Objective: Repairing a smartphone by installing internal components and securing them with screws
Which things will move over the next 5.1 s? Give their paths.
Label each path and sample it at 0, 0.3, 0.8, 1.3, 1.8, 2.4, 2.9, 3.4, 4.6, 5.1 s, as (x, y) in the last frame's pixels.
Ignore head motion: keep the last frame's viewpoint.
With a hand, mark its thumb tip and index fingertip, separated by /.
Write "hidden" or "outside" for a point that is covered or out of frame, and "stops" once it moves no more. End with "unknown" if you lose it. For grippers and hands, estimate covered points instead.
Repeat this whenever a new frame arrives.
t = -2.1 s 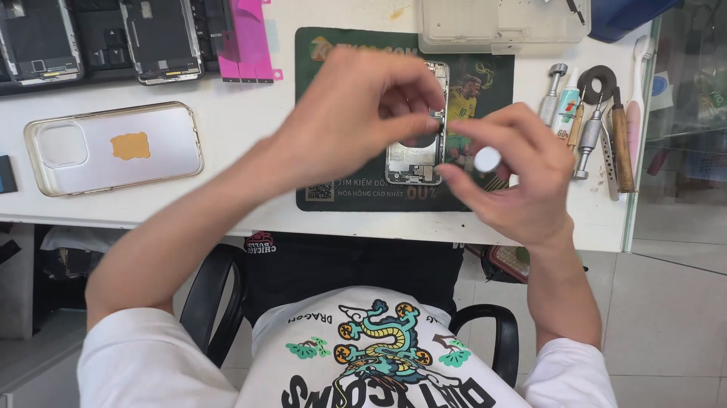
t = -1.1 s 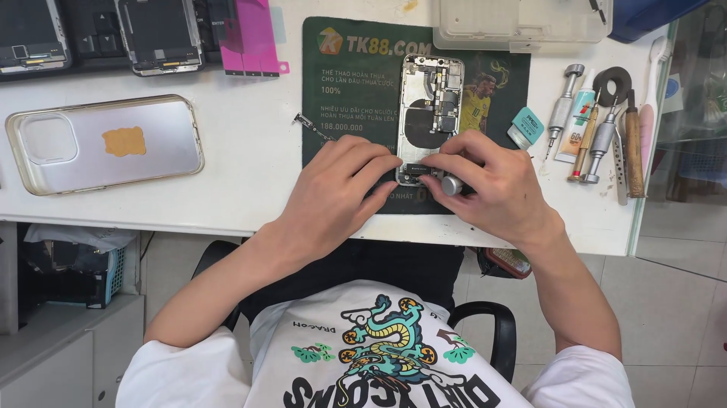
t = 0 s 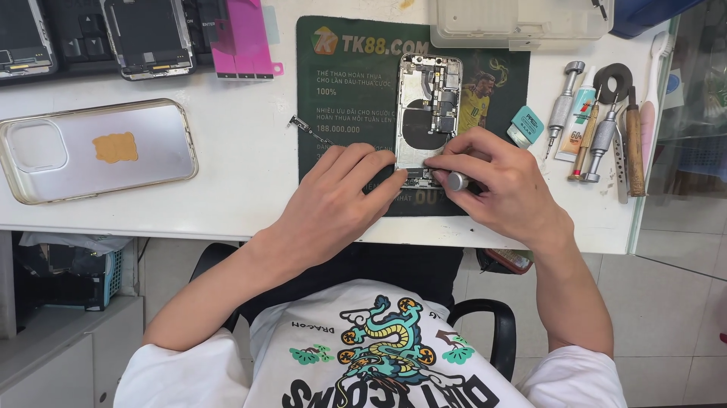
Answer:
silver precision screwdriver: (462, 181) (460, 183) (464, 183) (459, 183) (459, 182) (456, 179) (448, 169) (436, 188) (455, 170) (496, 160)
left hand: (386, 174)/(395, 174) (405, 168)/(392, 172) (398, 161)/(393, 162) (402, 160)/(393, 164) (405, 172)/(400, 159) (403, 171)/(397, 159) (405, 174)/(395, 162) (407, 172)/(396, 163) (403, 170)/(424, 164) (409, 168)/(415, 161)
right hand: (437, 171)/(429, 162) (438, 172)/(429, 164) (457, 168)/(435, 160) (465, 172)/(429, 164) (468, 172)/(430, 164) (442, 163)/(430, 165) (448, 159)/(429, 165) (455, 154)/(432, 161) (434, 193)/(441, 162) (469, 175)/(469, 170)

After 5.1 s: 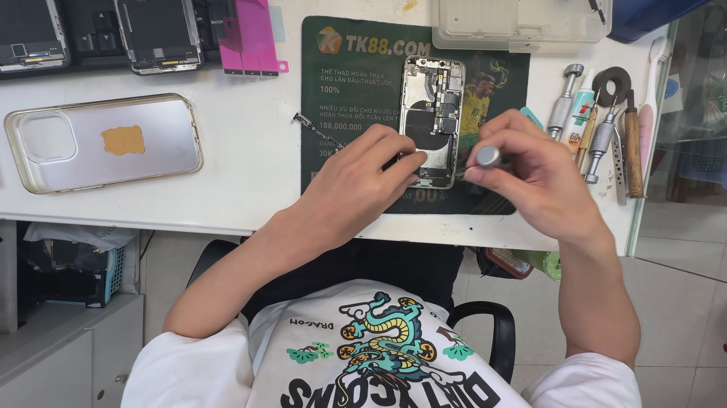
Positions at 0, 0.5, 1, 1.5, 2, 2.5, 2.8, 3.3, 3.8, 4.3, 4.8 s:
silver precision screwdriver: (495, 159) (516, 168) (475, 183) (447, 195) (460, 206) (453, 204) (457, 197) (454, 204) (451, 206) (451, 205) (514, 177)
small metal-plated speaker module: (462, 173) (479, 163) stops
left hand: (410, 166)/(416, 158) (410, 168)/(404, 165) (415, 173)/(413, 159) (390, 184)/(404, 174) (386, 181)/(408, 172) (387, 181)/(407, 171) (388, 183)/(407, 171) (388, 183)/(407, 171) (387, 181)/(406, 171) (386, 183)/(404, 172) (392, 180)/(405, 173)
right hand: (468, 173)/(468, 168) (492, 161)/(493, 151) (459, 174)/(458, 164) (421, 182)/(419, 165) (436, 192)/(438, 179) (433, 191)/(435, 178) (433, 188)/(434, 172) (436, 189)/(438, 177) (438, 191)/(435, 179) (432, 184)/(436, 179) (488, 179)/(496, 149)

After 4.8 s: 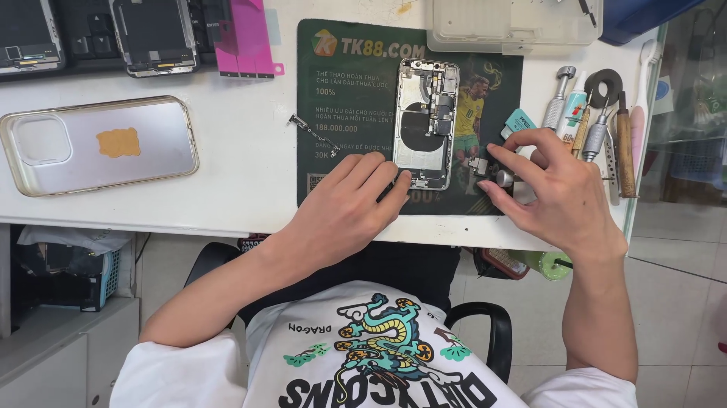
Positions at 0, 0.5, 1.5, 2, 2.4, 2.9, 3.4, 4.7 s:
silver precision screwdriver: (509, 178) (499, 194) (468, 179) (471, 167) (485, 167) (474, 170) (465, 177) (471, 181)
small metal-plated speaker module: (478, 165) (477, 171) (433, 179) (431, 179) (442, 176) (435, 177) (432, 179) (438, 182)
left hand: (387, 181)/(400, 175) (397, 180)/(399, 178) (396, 180)/(400, 177) (392, 180)/(399, 178) (400, 175)/(418, 170) (414, 186)/(416, 165) (414, 186)/(418, 164) (394, 177)/(433, 166)
right hand: (483, 180)/(491, 151) (468, 182)/(483, 170) (442, 193)/(446, 173) (438, 179)/(447, 177) (451, 173)/(456, 173) (467, 172)/(446, 173) (459, 169)/(442, 172) (445, 191)/(441, 172)

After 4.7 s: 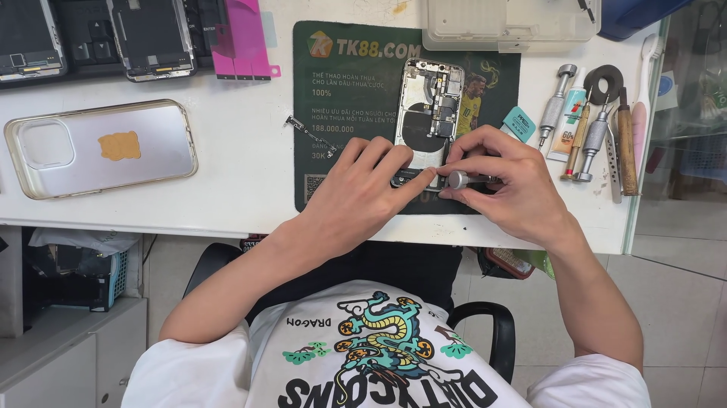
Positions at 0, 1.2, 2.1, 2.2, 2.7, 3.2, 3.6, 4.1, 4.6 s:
silver precision screwdriver: (468, 180) (449, 192) (445, 191) (447, 190) (446, 195) (450, 191) (451, 187) (456, 177) (456, 172)
left hand: (391, 176)/(429, 165) (409, 183)/(421, 174) (404, 186)/(416, 185) (406, 187)/(417, 184) (405, 190)/(417, 186) (402, 187)/(421, 186) (400, 181)/(417, 179) (409, 184)/(412, 172) (413, 183)/(414, 168)
right hand: (442, 190)/(437, 171) (426, 191)/(427, 174) (425, 185)/(434, 185) (428, 183)/(434, 182) (429, 185)/(436, 186) (430, 182)/(434, 179) (441, 178)/(441, 170) stops

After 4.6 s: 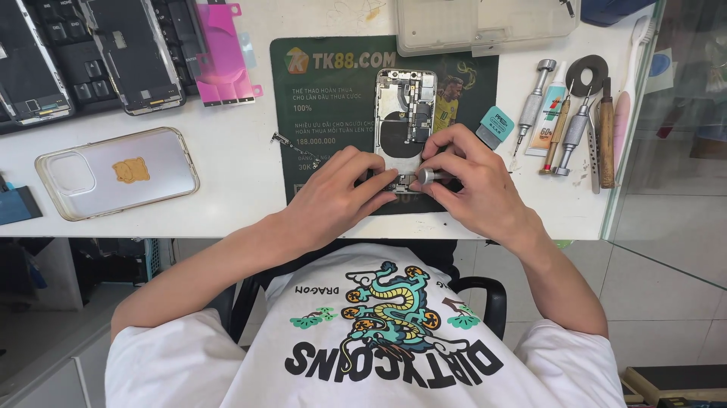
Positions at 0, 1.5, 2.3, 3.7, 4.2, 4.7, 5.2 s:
silver precision screwdriver: (433, 176) (433, 180) (434, 181) (435, 180) (453, 175) (450, 210) (449, 197)
left hand: (392, 189)/(392, 175) (386, 181)/(392, 172) (374, 202)/(389, 189) (376, 200)/(390, 189) (401, 195)/(407, 189) (414, 190)/(418, 175) (408, 191)/(414, 184)
right hand: (421, 178)/(421, 172) (424, 177)/(423, 174) (425, 176)/(422, 176) (423, 176)/(421, 175) (440, 163)/(434, 165) (436, 194)/(431, 191) (434, 183)/(432, 179)

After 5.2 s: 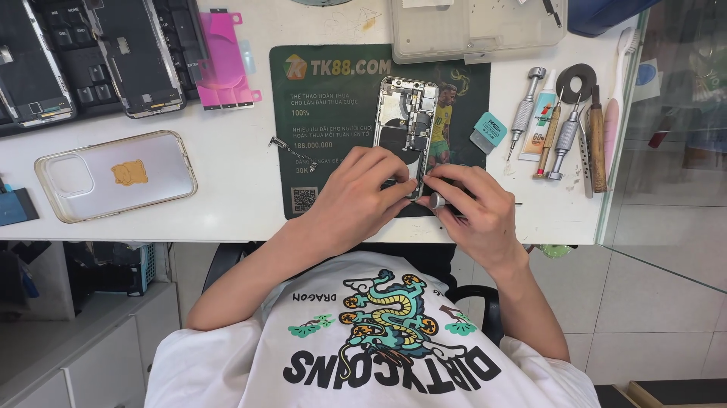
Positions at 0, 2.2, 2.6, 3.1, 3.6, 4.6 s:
silver precision screwdriver: (443, 201) (514, 191) (469, 225) (457, 241) (447, 248) (443, 246)
tiny black bracket: hidden hidden (401, 165) (416, 214) (412, 212) (402, 206)
left hand: (404, 195)/(409, 188) (351, 18)/(347, 22) (398, 162)/(401, 168) (402, 208)/(418, 211) (404, 213)/(414, 210) (394, 206)/(405, 202)
right hand: (429, 187)/(427, 182) (491, 161)/(487, 154) (440, 190)/(437, 191) (425, 203)/(422, 211) (420, 205)/(417, 219) (415, 204)/(411, 215)

